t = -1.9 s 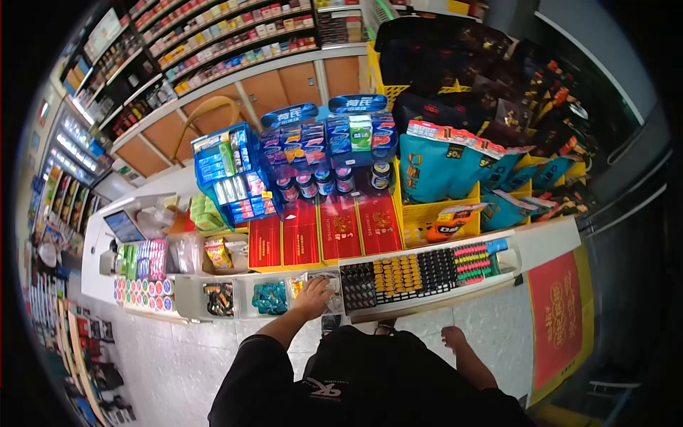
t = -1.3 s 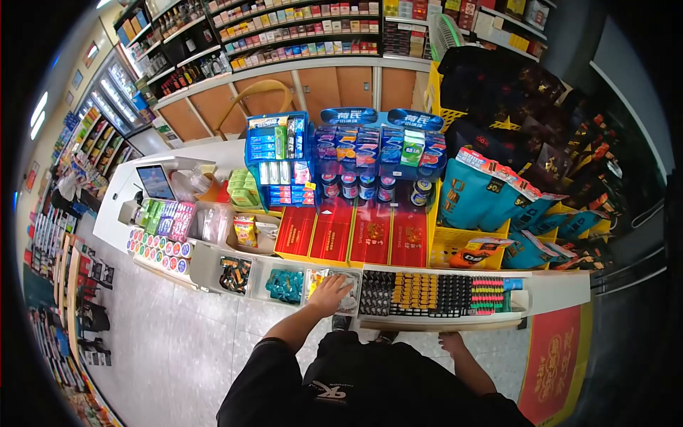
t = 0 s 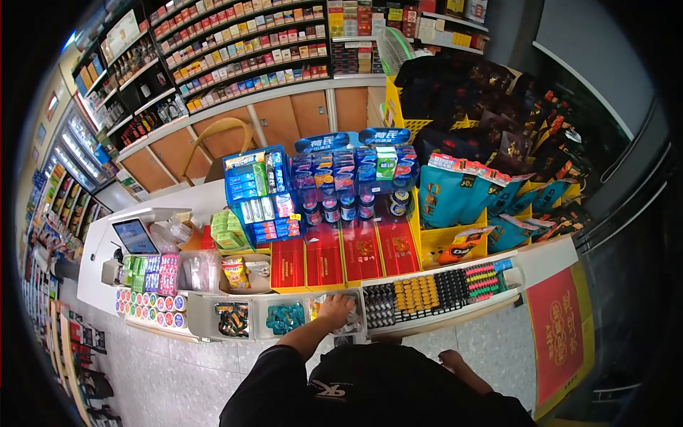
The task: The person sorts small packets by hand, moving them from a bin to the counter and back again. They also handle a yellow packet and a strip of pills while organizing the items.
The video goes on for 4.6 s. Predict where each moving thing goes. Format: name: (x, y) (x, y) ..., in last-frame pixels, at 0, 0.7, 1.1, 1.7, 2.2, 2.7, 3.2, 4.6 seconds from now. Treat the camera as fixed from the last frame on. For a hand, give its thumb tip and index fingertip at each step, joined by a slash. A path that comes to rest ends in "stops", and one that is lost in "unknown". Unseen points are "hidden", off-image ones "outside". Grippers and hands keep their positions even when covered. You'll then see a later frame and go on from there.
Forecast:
handful of silver packets: hidden (337, 310) (334, 265) (364, 211) (360, 209) (355, 203) (357, 203) (368, 248)
left hand: (345, 316)/(351, 302) (340, 317)/(352, 310) (351, 272)/(351, 260) (379, 211)/(373, 208) (372, 206)/(366, 205) (372, 204)/(367, 201) (373, 201)/(371, 199) (340, 265)/(338, 255)

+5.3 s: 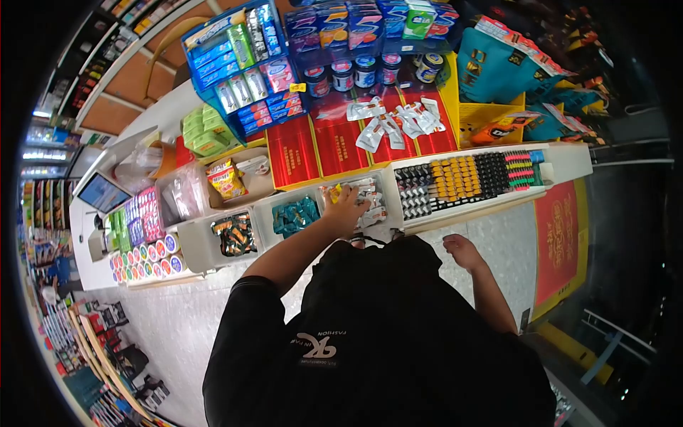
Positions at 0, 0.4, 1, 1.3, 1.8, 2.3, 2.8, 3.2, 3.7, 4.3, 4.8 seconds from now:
yellow packet: (334, 195) (334, 195) (334, 195) hidden hidden hidden (316, 151) stops
handful of silver packets: hidden hidden hidden (348, 197) (337, 189) (327, 135) (344, 116) stops
left hand: (349, 232)/(368, 202) (346, 227)/(372, 200) (350, 217)/(360, 208) (346, 213)/(357, 205) (335, 199)/(342, 190) (337, 155)/(327, 140) (314, 165)/(295, 139) (327, 190)/(328, 168) (349, 218)/(352, 185) (349, 223)/(349, 195) (351, 223)/(348, 205)
right hand: (445, 245)/(444, 244) (431, 267)/(432, 261) (446, 277)/(446, 279) (445, 271)/(444, 273) (439, 253)/(438, 253) (353, 233)/(353, 217) (344, 229)/(344, 194) (346, 213)/(340, 190) (358, 208)/(362, 188) (359, 206)/(358, 194) (362, 194)/(353, 176)

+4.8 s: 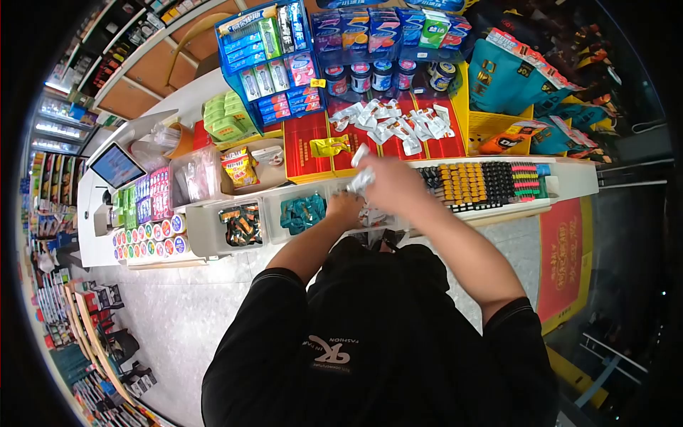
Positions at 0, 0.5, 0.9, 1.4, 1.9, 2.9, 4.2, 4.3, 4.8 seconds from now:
handful of silver packets: (363, 174) (424, 129) (427, 128) hidden hidden hidden hidden hidden hidden
handful of silver packets: hidden (355, 204) (366, 191) (369, 105) hidden hidden hidden hidden hidden
small silver packet: hidden hidden hidden hidden (335, 231) (335, 231) (333, 310) (329, 310) (281, 274)
left hand: (358, 222)/(356, 204) (354, 226)/(363, 217) (370, 199)/(375, 182) (393, 148)/(404, 121) (338, 294)/(335, 290) (345, 247)/(341, 238) (333, 319)/(330, 318) (329, 318)/(326, 316) (277, 286)/(274, 282)
right hand: (371, 187)/(363, 169) (463, 116)/(453, 111) (476, 212)/(464, 198) (393, 266)/(386, 258) (409, 283)/(406, 277) (356, 248)/(350, 241) (349, 219)/(353, 184) (351, 220)/(357, 183) (346, 218)/(358, 192)

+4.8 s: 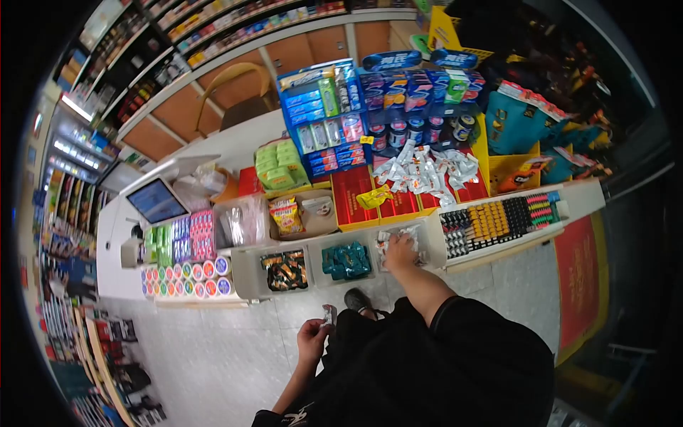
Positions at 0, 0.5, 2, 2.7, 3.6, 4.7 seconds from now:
small silver packet: (330, 315) (336, 287) hidden hidden hidden hidden
handful of silver packets: (398, 242) (390, 247) (459, 170) hidden hidden hidden
left hand: (326, 326)/(324, 322) (333, 298)/(330, 293) (446, 197)/(447, 160) (400, 264)/(397, 250) (423, 260)/(403, 229) (397, 254)/(402, 237)
right hand: (385, 262)/(395, 238) (395, 252)/(394, 238) (461, 185)/(473, 150) (480, 192)/(469, 169) (488, 211)/(501, 190) (480, 219)/(489, 200)

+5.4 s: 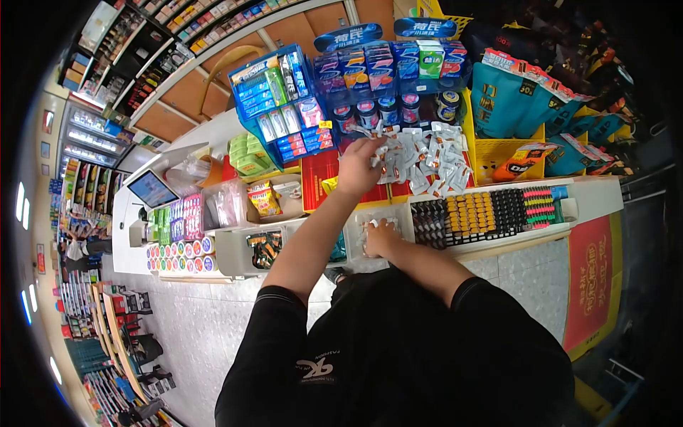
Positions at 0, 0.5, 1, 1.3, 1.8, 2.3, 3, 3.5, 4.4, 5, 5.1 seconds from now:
handful of silver packets: (376, 152) (369, 138) (362, 141) hidden hidden hidden hidden hidden hidden hidden hidden
handful of silver packets: (376, 227) (374, 231) (373, 231) (372, 234) (391, 222) (367, 233) (423, 137) (428, 128) hidden hidden hidden
left hand: (379, 166)/(384, 141) (375, 171)/(376, 140) (370, 170)/(365, 142) (361, 181)/(347, 155) (372, 217)/(381, 206) (358, 253)/(357, 240) (357, 255)/(352, 247) (367, 261)/(364, 250) (395, 251)/(374, 217) stops
right hand: (369, 249)/(372, 227) (367, 247)/(379, 225) (372, 245)/(381, 224) (373, 246)/(380, 227) (376, 232)/(379, 229) (371, 229)/(371, 227) (427, 148)/(427, 129) (421, 131)/(433, 111) (469, 153)/(477, 146) (437, 182)/(444, 174) (440, 182)/(448, 176)

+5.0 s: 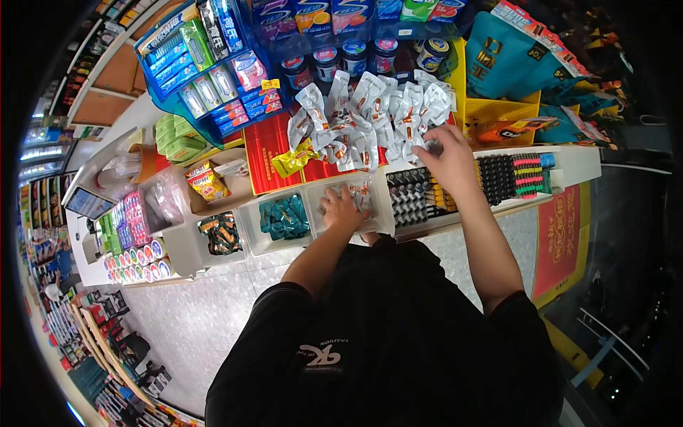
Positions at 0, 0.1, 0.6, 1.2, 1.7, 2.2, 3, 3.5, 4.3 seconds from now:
handful of silver packets: hidden hidden (346, 200) (339, 223) (317, 100) (343, 102) hidden hidden hidden
small silver packet: (432, 146) (439, 150) (464, 162) (465, 160) (439, 188) (410, 217) (413, 226) (407, 235) (436, 115)
handful of silver packets: hidden hidden hidden hidden hidden hidden hidden (346, 202) (353, 223)
left hand: (367, 217)/(343, 186) (365, 214)/(343, 185) (350, 209)/(339, 189) (341, 231)/(341, 215) (337, 127)/(338, 106) (329, 144)/(348, 107) (364, 226)/(360, 188) (367, 220)/(356, 191) (352, 227)/(357, 212)
right hand: (420, 151)/(429, 141) (424, 152)/(434, 144) (451, 158)/(461, 153) (452, 155)/(461, 151) (429, 184)/(433, 178) (418, 238)/(412, 227) (421, 233)/(414, 223) (415, 236)/(411, 230) (435, 118)/(434, 110)

